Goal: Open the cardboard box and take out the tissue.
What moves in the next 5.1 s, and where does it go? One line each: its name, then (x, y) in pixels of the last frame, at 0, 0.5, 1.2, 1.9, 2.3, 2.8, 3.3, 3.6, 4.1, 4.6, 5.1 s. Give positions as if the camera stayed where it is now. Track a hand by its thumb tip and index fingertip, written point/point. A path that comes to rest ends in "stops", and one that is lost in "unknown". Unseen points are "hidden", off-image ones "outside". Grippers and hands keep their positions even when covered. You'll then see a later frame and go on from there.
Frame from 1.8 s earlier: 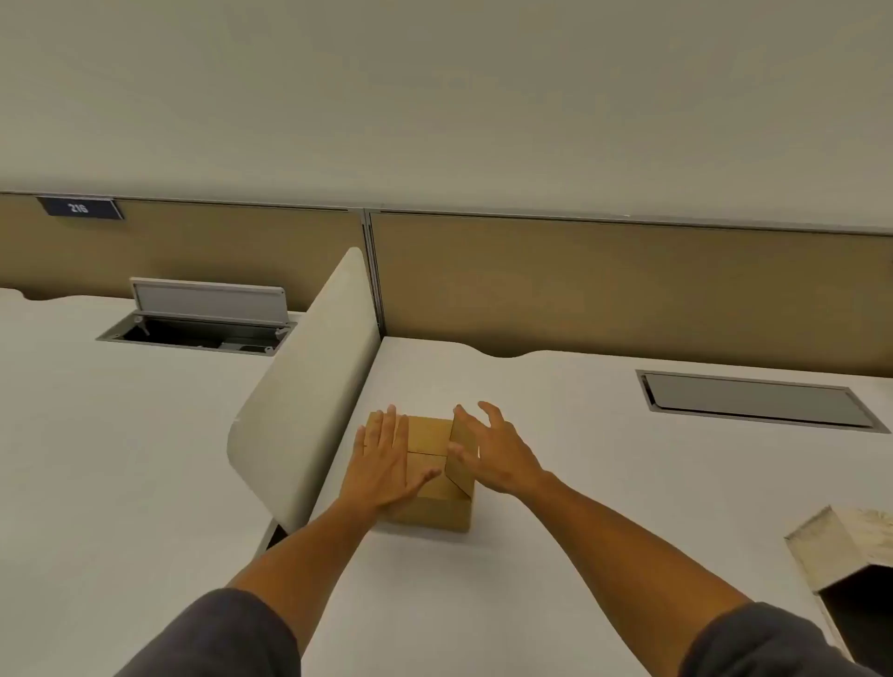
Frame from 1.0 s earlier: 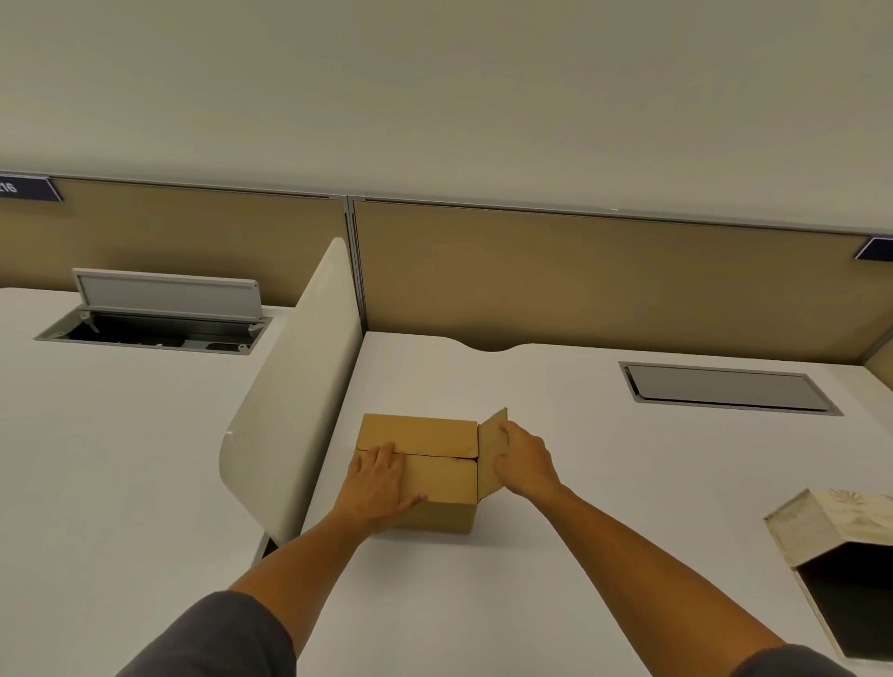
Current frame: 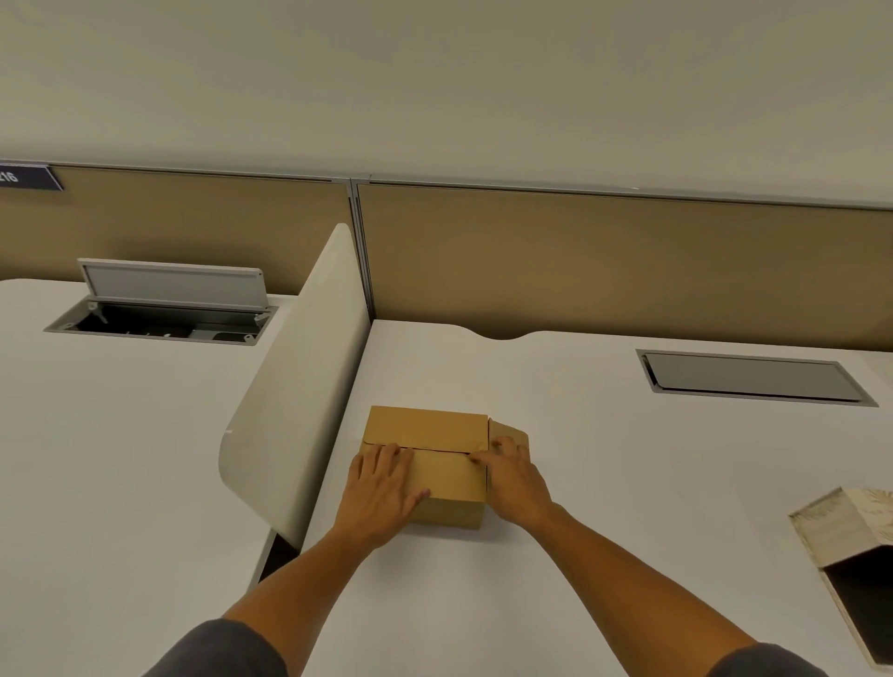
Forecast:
stack of white tissues: hidden (436, 436) (436, 436) (436, 436) (436, 436) (436, 436) (436, 436) (436, 436) (419, 430) (422, 420) (425, 415)
left hand: (426, 488)/(403, 461) (427, 486)/(409, 441) (419, 485)/(417, 472) (419, 479)/(407, 446) (362, 449)/(366, 416) (343, 456)/(341, 462) (349, 462)/(337, 442) (410, 467)/(407, 424) (421, 476)/(418, 438) (412, 488)/(401, 459) (414, 488)/(401, 461)
right hand: (488, 485)/(472, 455) (498, 482)/(482, 417) (480, 441)/(476, 387) (483, 450)/(474, 387) (482, 453)/(481, 391) (475, 453)/(484, 404) (473, 447)/(483, 406) (454, 429)/(459, 418) (439, 469)/(422, 429) (446, 480)/(447, 450) (447, 480)/(446, 451)

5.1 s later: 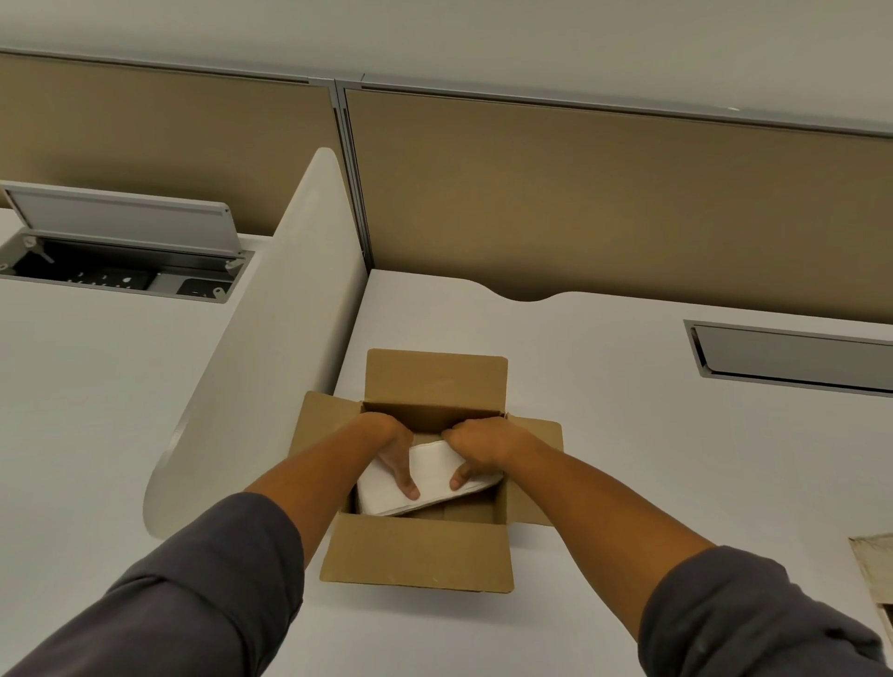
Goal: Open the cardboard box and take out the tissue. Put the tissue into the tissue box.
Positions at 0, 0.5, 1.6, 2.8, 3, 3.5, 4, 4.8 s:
stack of white tissues: (430, 476) (430, 474) (406, 481) outside outside outside outside outside
left hand: (415, 499)/(400, 455) (420, 499)/(411, 449) (390, 476)/(392, 421) (590, 642)/(568, 548) outside/(598, 610) outside/(593, 627) outside/(595, 636) outside/(583, 642)
right hand: (453, 486)/(453, 446) (452, 488)/(437, 435) (446, 475)/(430, 423) (692, 661)/(704, 555) outside/(720, 622) outside/(744, 644) outside/(729, 663) outside/(710, 662)

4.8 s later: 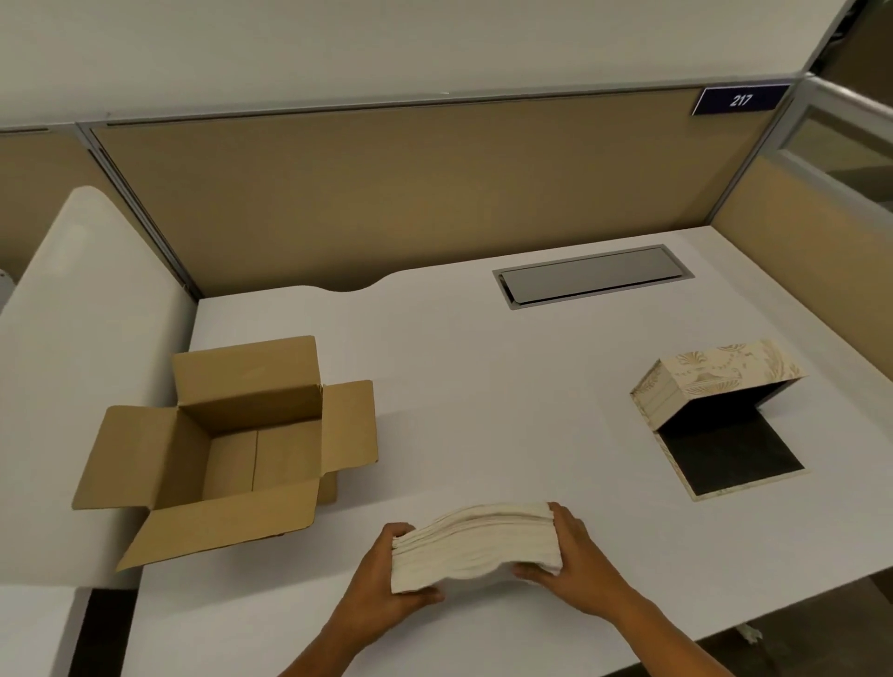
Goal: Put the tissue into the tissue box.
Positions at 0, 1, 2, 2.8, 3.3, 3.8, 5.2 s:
stack of white tissues: (474, 546) (444, 561) outside (885, 407) outside outside outside
left hand: (449, 599)/(422, 535) (418, 536)/(409, 505) (681, 476)/(675, 470) (700, 433)/(668, 439) (700, 431)/(677, 442) (706, 427)/(709, 448) (701, 425)/(708, 448)
right hand: (510, 568)/(523, 509) (521, 532)/(528, 511) (771, 458)/(757, 459) (768, 415)/(757, 427) (764, 414)/(759, 421) (769, 414)/(771, 425) (768, 412)/(773, 426)

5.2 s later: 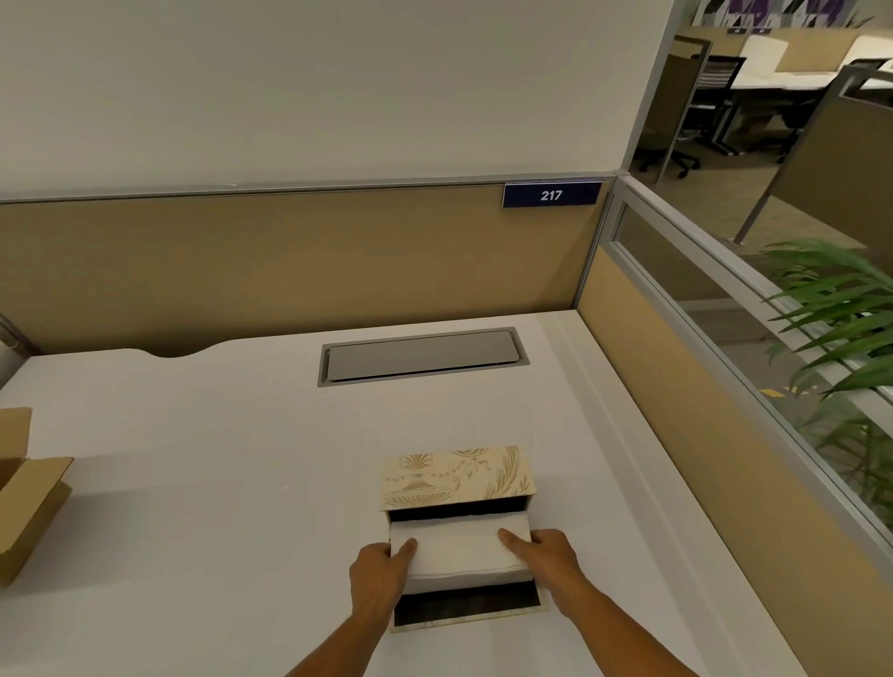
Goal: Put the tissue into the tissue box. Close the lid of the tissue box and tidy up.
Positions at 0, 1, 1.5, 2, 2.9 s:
cream patterned tissue box: (458, 504) (457, 502) (461, 522) (464, 546) (466, 558)
left hand: (412, 539)/(403, 569) (385, 475)/(390, 469) (381, 509)/(384, 511) (382, 542)/(386, 558) (397, 592)/(392, 584)
right hand: (499, 530)/(510, 547) (524, 462)/(520, 459) (536, 498)/(526, 488) (550, 528)/(548, 565) (533, 577)/(536, 601)

